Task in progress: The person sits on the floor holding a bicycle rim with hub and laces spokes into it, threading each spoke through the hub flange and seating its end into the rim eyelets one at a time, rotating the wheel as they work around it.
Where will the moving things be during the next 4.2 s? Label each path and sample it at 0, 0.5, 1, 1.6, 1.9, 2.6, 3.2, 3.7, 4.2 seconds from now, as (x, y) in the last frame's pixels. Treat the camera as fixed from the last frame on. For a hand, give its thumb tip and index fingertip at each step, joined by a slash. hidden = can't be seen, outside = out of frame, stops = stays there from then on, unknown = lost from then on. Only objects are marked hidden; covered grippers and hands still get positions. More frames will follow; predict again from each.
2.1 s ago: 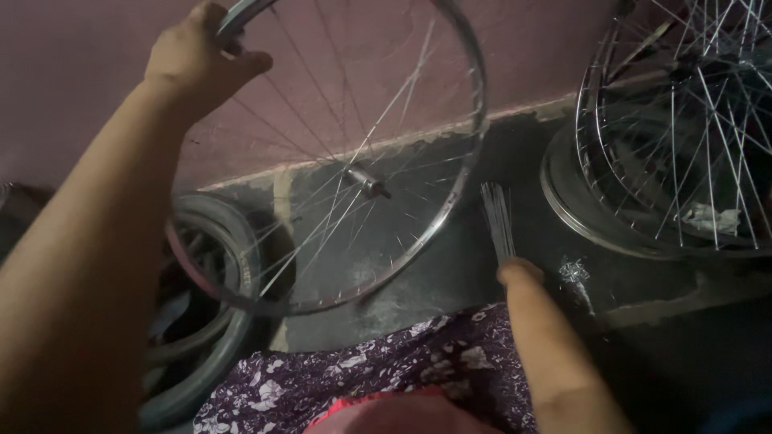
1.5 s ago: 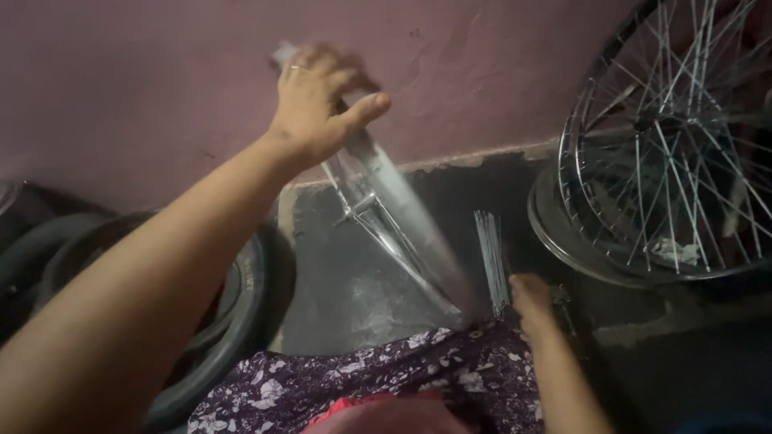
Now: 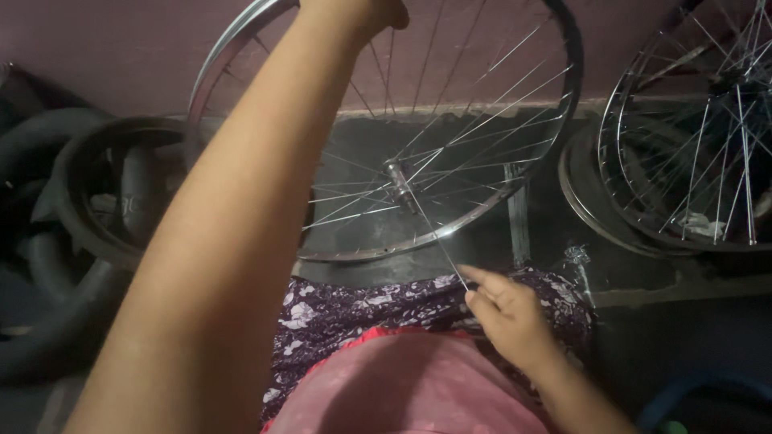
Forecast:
silver bicycle wheel with hub: hidden hidden (393, 152) hidden hidden (381, 141) (380, 145) stops
thin metal spoke: (442, 245) (440, 232) (416, 191) hidden hidden hidden hidden hidden hidden
right hand: (467, 295)/(460, 267) (465, 273)/(454, 250) (434, 199)/(451, 163) (521, 251)/(532, 248) (518, 249)/(522, 246) (526, 240)/(537, 241) outside outside outside

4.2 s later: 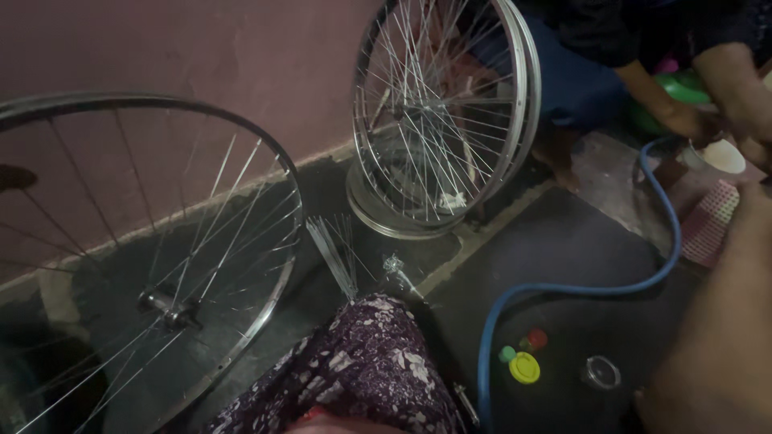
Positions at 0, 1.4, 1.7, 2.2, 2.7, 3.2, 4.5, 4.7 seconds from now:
right hand: (698, 78)/(698, 67) (619, 374)/(622, 362) (614, 378)/(618, 362) (621, 370)/(627, 363) (609, 355)/(612, 348) (594, 355)/(596, 343) (380, 347)/(404, 306) (364, 306)/(381, 277)

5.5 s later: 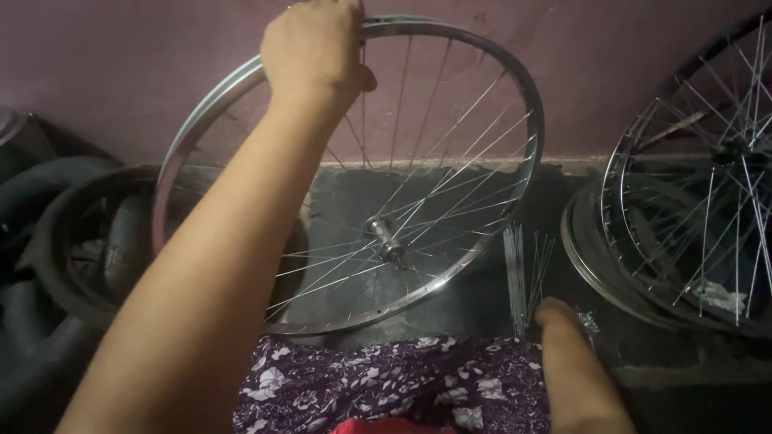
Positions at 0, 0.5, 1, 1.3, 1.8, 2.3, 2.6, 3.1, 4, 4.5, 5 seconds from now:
silver bicycle wheel with hub: (365, 205) (370, 210) (381, 217) (385, 219) (385, 222) (384, 222) (384, 222) (382, 221) (371, 222) stops
thin metal spoke: (539, 275) (555, 296) (430, 364) (421, 353) (409, 337) (404, 335) (400, 332) (389, 275) hidden hidden hidden
left hand: (366, 83)/(347, 45) (375, 87)/(361, 39) (402, 97)/(390, 64) (403, 93)/(406, 58) (400, 95)/(403, 57) (400, 95)/(401, 60) (402, 95)/(401, 58) (402, 101)/(395, 62) (350, 112)/(325, 73) (357, 116)/(326, 83) (349, 122)/(313, 94)
right hand: (539, 302)/(544, 302) (559, 355)/(550, 352) outside outside/(445, 433) (430, 417)/(426, 411) (420, 418)/(416, 412) (418, 414)/(411, 406) (417, 306)/(420, 286) (515, 316)/(519, 305) (484, 308)/(486, 281) (485, 301)/(490, 283)

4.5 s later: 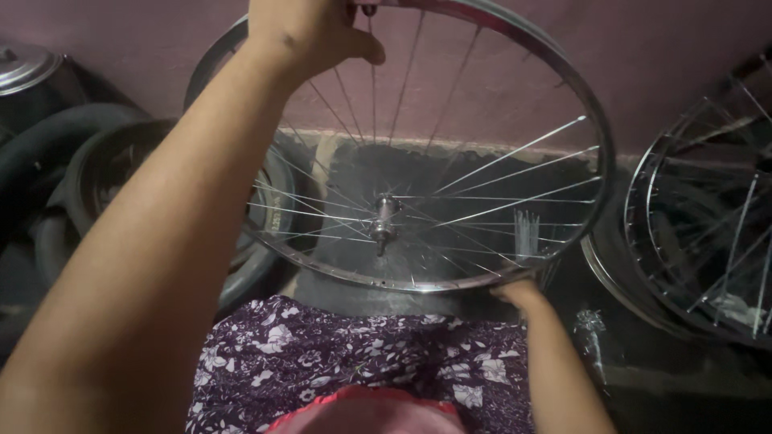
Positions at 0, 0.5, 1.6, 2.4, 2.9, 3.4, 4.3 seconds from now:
silver bicycle wheel with hub: (388, 178) (387, 177) (356, 148) (327, 144) (346, 142) (401, 146) (377, 164)
thin metal spoke: hidden hidden hidden (392, 218) (415, 214) (469, 230) (465, 264)
left hand: (382, 59)/(353, 19) (372, 64)/(339, 30) (381, 29)/(390, 2) (238, 155)/(173, 76) (208, 189)/(180, 138) (368, 38)/outside outside
right hand: (487, 286)/(493, 261) (489, 278)/(497, 261) (440, 338)/(445, 316) (418, 275)/(408, 270) (451, 272)/(447, 260) (511, 282)/(503, 275) (501, 317)/(494, 307)

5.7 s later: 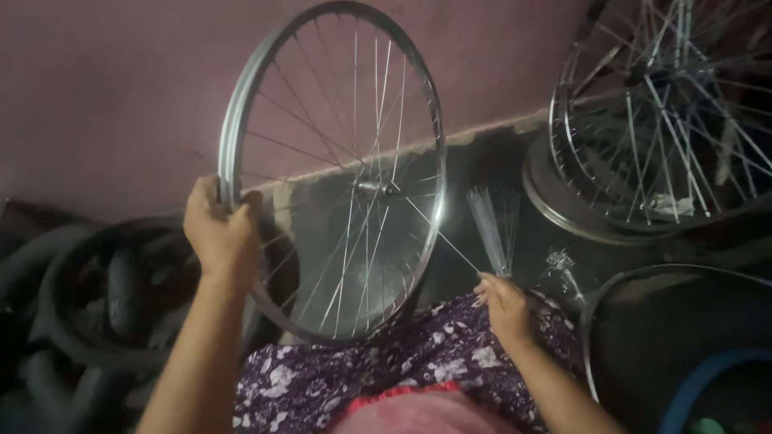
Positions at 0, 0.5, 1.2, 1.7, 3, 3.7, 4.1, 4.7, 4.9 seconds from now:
silver bicycle wheel with hub: (352, 181) (401, 180) (424, 195) (391, 198) (324, 182) (322, 194) (327, 186) (316, 205) (315, 206)
thin metal spoke: (439, 233) (468, 239) (458, 240) (440, 243) (420, 235) (421, 241) (420, 242) hidden hidden
left hand: (248, 202)/(228, 191) (310, 299)/(282, 291) (310, 229)/(284, 232) (273, 304)/(264, 292) (249, 308)/(253, 308) (231, 226)/(168, 186) (278, 90)/(253, 61) (248, 163)/(219, 123) (251, 166)/(225, 128)
right hand: (487, 286)/(482, 274) (510, 282)/(502, 272) (499, 296)/(492, 280) (497, 295)/(488, 280) (480, 281)/(473, 273) (481, 285)/(476, 277) (474, 291)/(472, 280) (365, 370)/(368, 360) (328, 338)/(339, 330)

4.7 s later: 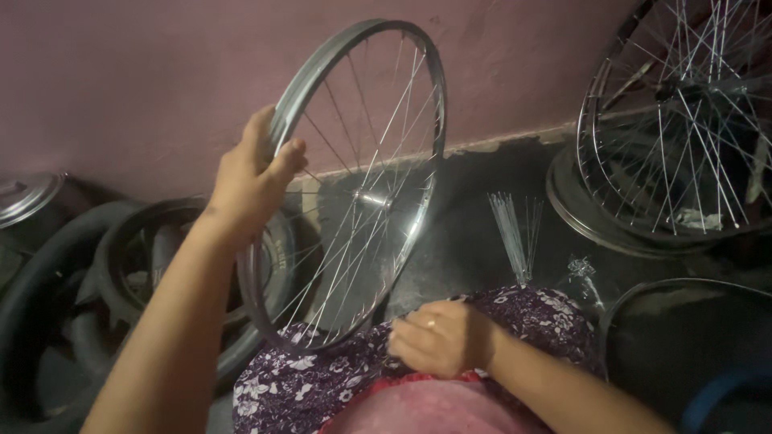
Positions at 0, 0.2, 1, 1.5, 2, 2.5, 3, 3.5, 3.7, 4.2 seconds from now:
left hand: (300, 146)/(275, 109) (302, 149)/(280, 114) (297, 168)/(271, 131) (303, 184)/(277, 145) (296, 221)/(275, 188) (308, 263)/(286, 234) (298, 266)/(276, 239) (321, 323)/(282, 295) (308, 222)/(252, 170) (299, 296)/(299, 243)
right hand: (392, 350)/(397, 340) (362, 315)/(373, 308) (358, 120)/(350, 109) (362, 129)/(372, 130) (377, 109)/(366, 107) (349, 123)/(351, 136) (351, 102)/(354, 121) (338, 173)/(331, 174) (333, 189)/(325, 187) (345, 241)/(342, 225)

